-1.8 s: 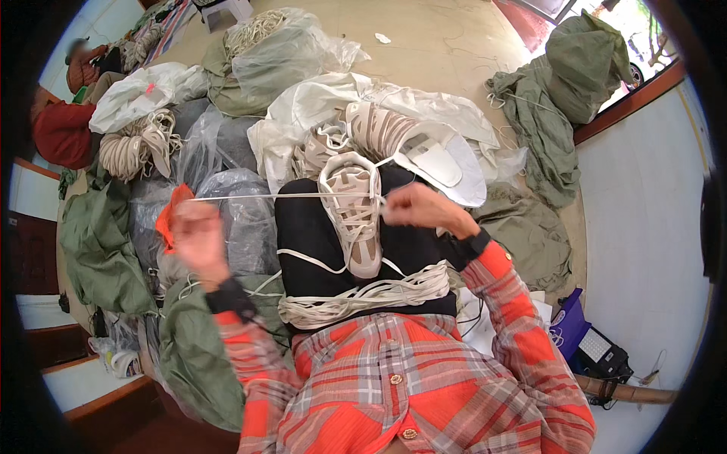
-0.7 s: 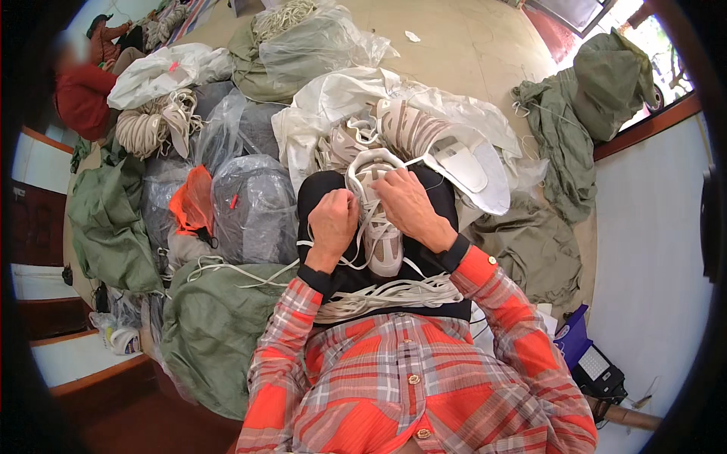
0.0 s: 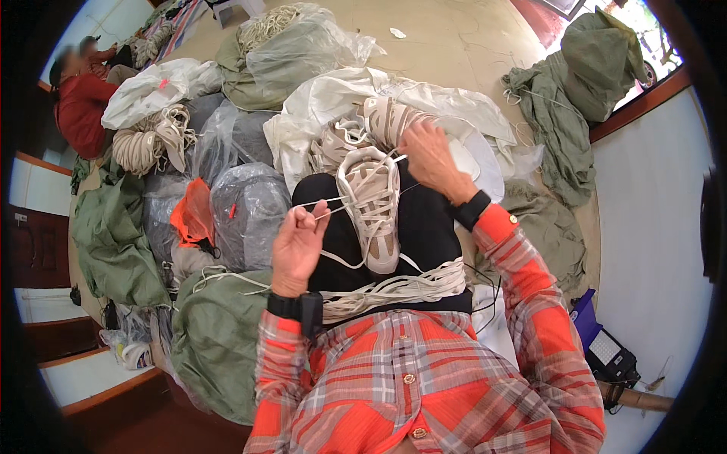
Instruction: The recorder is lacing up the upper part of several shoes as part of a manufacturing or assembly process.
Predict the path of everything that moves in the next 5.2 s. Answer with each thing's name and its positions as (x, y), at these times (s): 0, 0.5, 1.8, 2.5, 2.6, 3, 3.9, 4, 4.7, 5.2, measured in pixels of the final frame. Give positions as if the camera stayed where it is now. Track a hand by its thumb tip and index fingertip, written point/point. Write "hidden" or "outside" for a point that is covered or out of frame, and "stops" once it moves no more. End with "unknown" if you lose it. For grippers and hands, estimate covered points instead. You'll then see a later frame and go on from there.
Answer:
beige and white sneaker upper: (373, 211) (373, 211) (373, 211) (365, 199) (366, 211) (377, 198) (369, 209) (368, 208) (370, 198) (360, 196)
flat cream shoelace: (366, 199) (371, 202) (359, 221) (327, 226) (320, 231) (341, 255) (361, 238) (360, 237) (355, 207) (357, 188)
left hand: (289, 213)/(302, 214) (334, 212)/(329, 220) (341, 226)/(340, 227) (208, 279)/(208, 283) (183, 308)/(183, 313) (161, 337)/(159, 338) (354, 231)/(349, 231) (353, 230)/(348, 231) (353, 226)/(344, 231) (358, 223)/(351, 220)
right hand: (412, 147)/(409, 140) (438, 137)/(433, 139) (402, 226)/(403, 228) (345, 221)/(356, 229) (360, 211)/(372, 219) (363, 251)/(374, 251) (372, 237)/(369, 229) (368, 243)/(366, 227) (368, 232)/(364, 233) (361, 223)/(356, 221)

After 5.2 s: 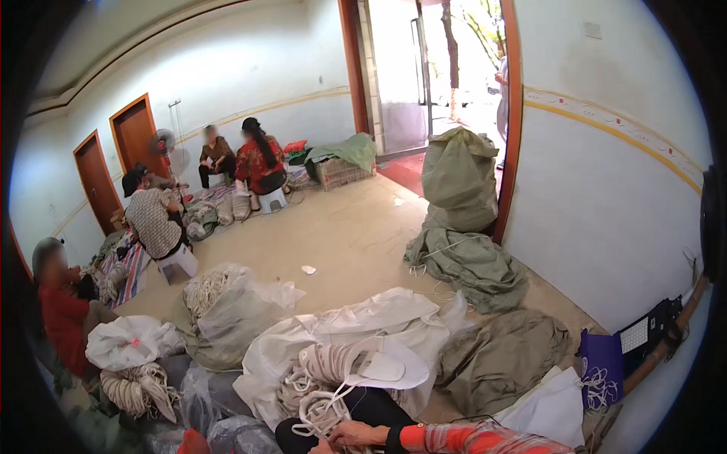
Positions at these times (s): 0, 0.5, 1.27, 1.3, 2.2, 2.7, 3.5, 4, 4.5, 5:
beige and white sneaker upper: (327, 422) (339, 426) (329, 418) (330, 419) (340, 429) stops
flat cream shoelace: (323, 418) (335, 431) (327, 435) (326, 436) (345, 426) (368, 425) (364, 424) (349, 425) (347, 418) (339, 429)
left hand: (335, 440)/(331, 440) (339, 441)/(338, 443) (364, 438)/(351, 435) (363, 440)/(351, 436) (322, 443)/(326, 452) (343, 442)/(338, 442) (344, 438)/(341, 428) (347, 436)/(351, 427) (342, 425)/(347, 424) (325, 436)/(325, 437)
right hand: (336, 440)/(333, 440) (345, 441)/(342, 444) (331, 417)/(329, 418) (329, 418)/(326, 418) (383, 364)/(380, 365) (583, 217)/(579, 209) (436, 376)/(429, 374) (362, 426)/(362, 422) (363, 425)/(354, 419) (358, 432)/(361, 426)

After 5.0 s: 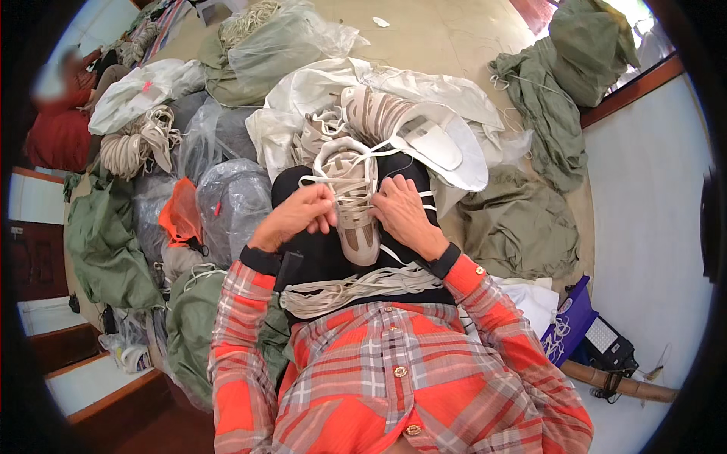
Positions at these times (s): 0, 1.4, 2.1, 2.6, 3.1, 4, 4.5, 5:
flat cream shoelace: (353, 201) (339, 213) (336, 207) (337, 205) (352, 188) (371, 195) (321, 212) (335, 200)
left hand: (333, 205)/(331, 206) (329, 208)/(324, 208) (330, 206)/(326, 208) (332, 206)/(326, 208) (348, 202)/(341, 205) (350, 207)/(355, 195) (145, 227)/(155, 234) (223, 235)/(227, 224)
right hand: (374, 213)/(381, 206) (350, 214)/(348, 205) (347, 216)/(337, 206) (348, 202)/(348, 194) (389, 131)/(382, 131) (646, 147)/(644, 146) (594, 63)/(594, 45) (417, 164)/(413, 166)

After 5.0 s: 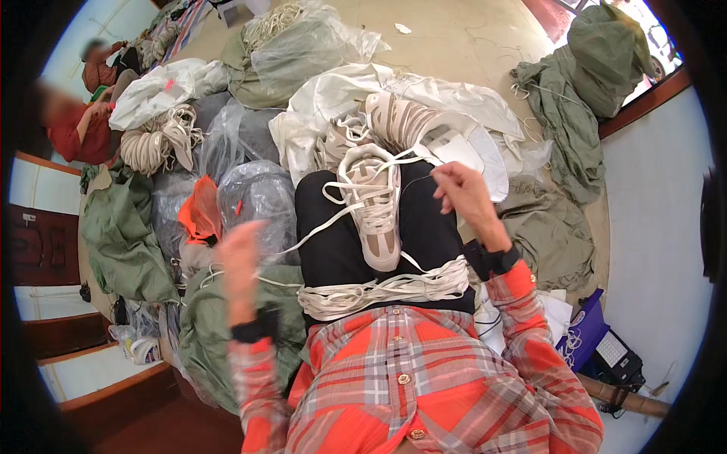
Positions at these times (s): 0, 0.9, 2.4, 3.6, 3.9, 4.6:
flat cream shoelace: (358, 205) (364, 197) (377, 195) (374, 201) (375, 200) (385, 207)
left hand: (245, 236)/(249, 225) (361, 208)/(357, 207) (370, 197)/(361, 186) (351, 264)/(346, 269) (344, 235)/(347, 222) (402, 224)/(403, 214)
right hand: (440, 174)/(436, 175) (367, 181)/(377, 176) (390, 202)/(392, 190) (430, 200)/(431, 197) (488, 194)/(493, 197) (461, 194)/(453, 187)

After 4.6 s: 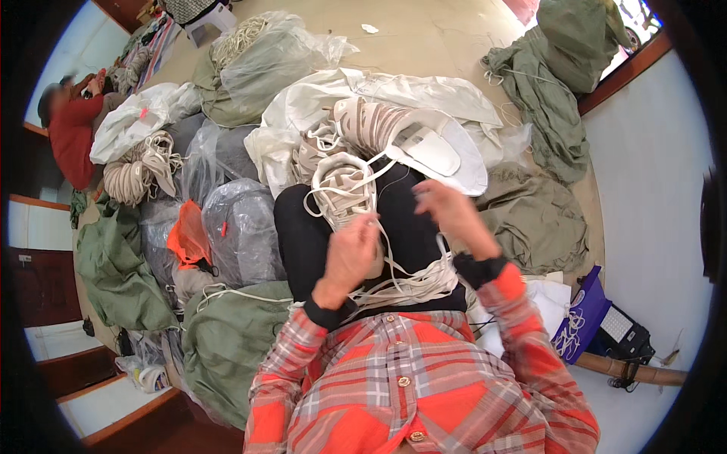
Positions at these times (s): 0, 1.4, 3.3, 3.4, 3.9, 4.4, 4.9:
flat cream shoelace: (369, 216) (373, 198) (318, 224) (315, 231) (344, 214) stops
left hand: (387, 231)/(387, 221) (362, 207)/(373, 193) (120, 255)/(122, 249) (122, 256)/(124, 247) (334, 220)/(335, 223) (335, 211)/(329, 218) (337, 209)/(333, 216)
right hand: (445, 194)/(436, 187) (388, 199)/(388, 196) (339, 227)/(337, 218) (331, 237)/(331, 231) (358, 213)/(356, 202) (350, 211)/(343, 210) (350, 209)/(348, 213)

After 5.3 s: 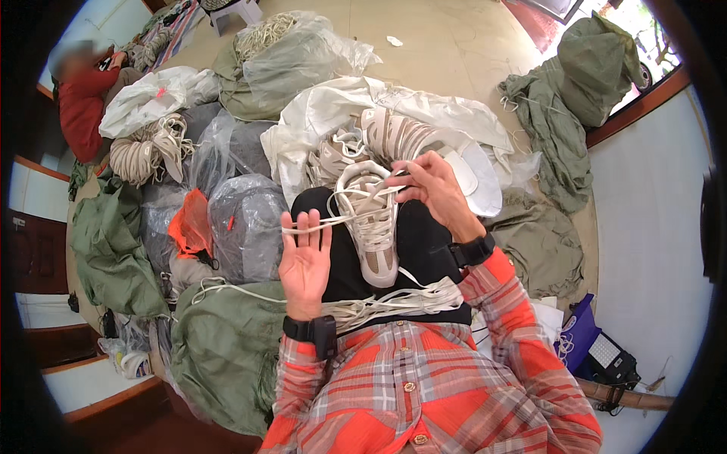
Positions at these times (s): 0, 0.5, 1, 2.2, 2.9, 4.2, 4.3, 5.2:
flat cream shoelace: (363, 213) (377, 197) (406, 201) (374, 207) (368, 211) (367, 208) (367, 208) (380, 207)
left hand: (283, 236)/(288, 216) (348, 231)/(352, 234) (378, 227)/(380, 217) (361, 219)/(361, 217) (364, 183)/(362, 182) (299, 216)/(304, 217) (308, 222)/(311, 224) (367, 186)/(372, 198)
right hand: (413, 161)/(412, 168) (503, 137)/(496, 132) (603, 153)/(602, 146) (402, 204)/(399, 198) (389, 212)/(393, 205) (407, 232)/(412, 226) (407, 231)/(413, 226) (385, 180)/(385, 181)

